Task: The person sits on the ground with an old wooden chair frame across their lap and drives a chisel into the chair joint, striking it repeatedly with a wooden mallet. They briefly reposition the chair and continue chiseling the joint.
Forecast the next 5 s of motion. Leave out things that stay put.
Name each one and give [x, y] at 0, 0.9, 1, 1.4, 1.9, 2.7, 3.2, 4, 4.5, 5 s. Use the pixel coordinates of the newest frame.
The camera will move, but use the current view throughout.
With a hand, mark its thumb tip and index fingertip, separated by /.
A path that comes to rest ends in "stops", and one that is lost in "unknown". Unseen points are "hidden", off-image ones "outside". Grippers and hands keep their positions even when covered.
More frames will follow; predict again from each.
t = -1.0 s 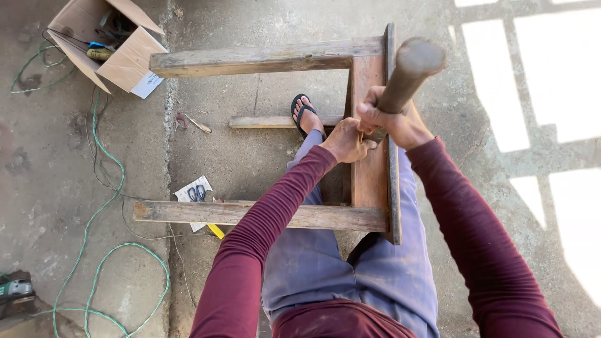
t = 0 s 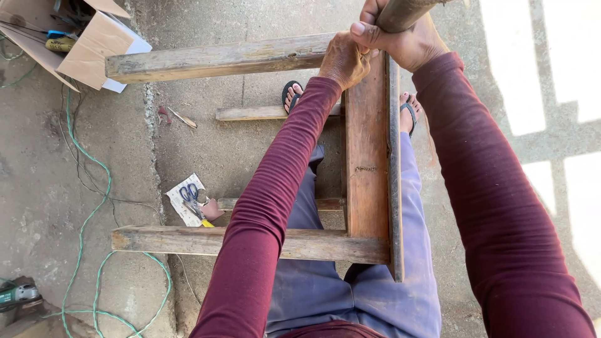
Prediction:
worn wooden mallet: [399, 14] [389, 20] [389, 22] [387, 23] [410, 32] outside [370, 27] [369, 9] [361, 6] [375, 8]
left hand: [373, 49]/[366, 54] [365, 53]/[361, 56] [363, 52]/[362, 53] [364, 65]/[363, 62] [367, 84]/[371, 75] [353, 51]/[349, 55] [353, 75]/[355, 61] [350, 54]/[347, 44] [353, 53]/[349, 40] [355, 67]/[349, 64]
right hand: [352, 31]/[364, 30] [350, 24]/[352, 30] [351, 28]/[352, 32] [342, 37]/[359, 40] [358, 59]/[372, 64] [329, 25]/[348, 25] [321, 50]/[340, 51] [318, 35]/[341, 31] [316, 27]/[334, 26] [326, 31]/[345, 35]

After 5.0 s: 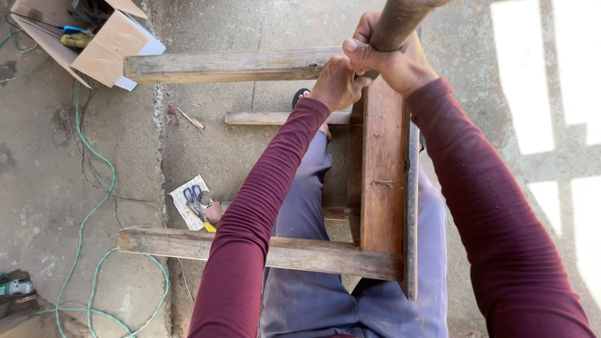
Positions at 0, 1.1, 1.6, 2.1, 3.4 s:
worn wooden mallet: [394, 26] [387, 44] [347, 164] [399, 36] [396, 50]
left hand: [368, 79]/[361, 76] [366, 89]/[360, 86] [361, 142]/[359, 130] [367, 76]/[365, 69] [372, 89]/[372, 81]
right hand: [342, 47]/[362, 52] [338, 64]/[356, 67] [318, 155]/[337, 143] [341, 58]/[360, 56] [343, 72]/[363, 73]

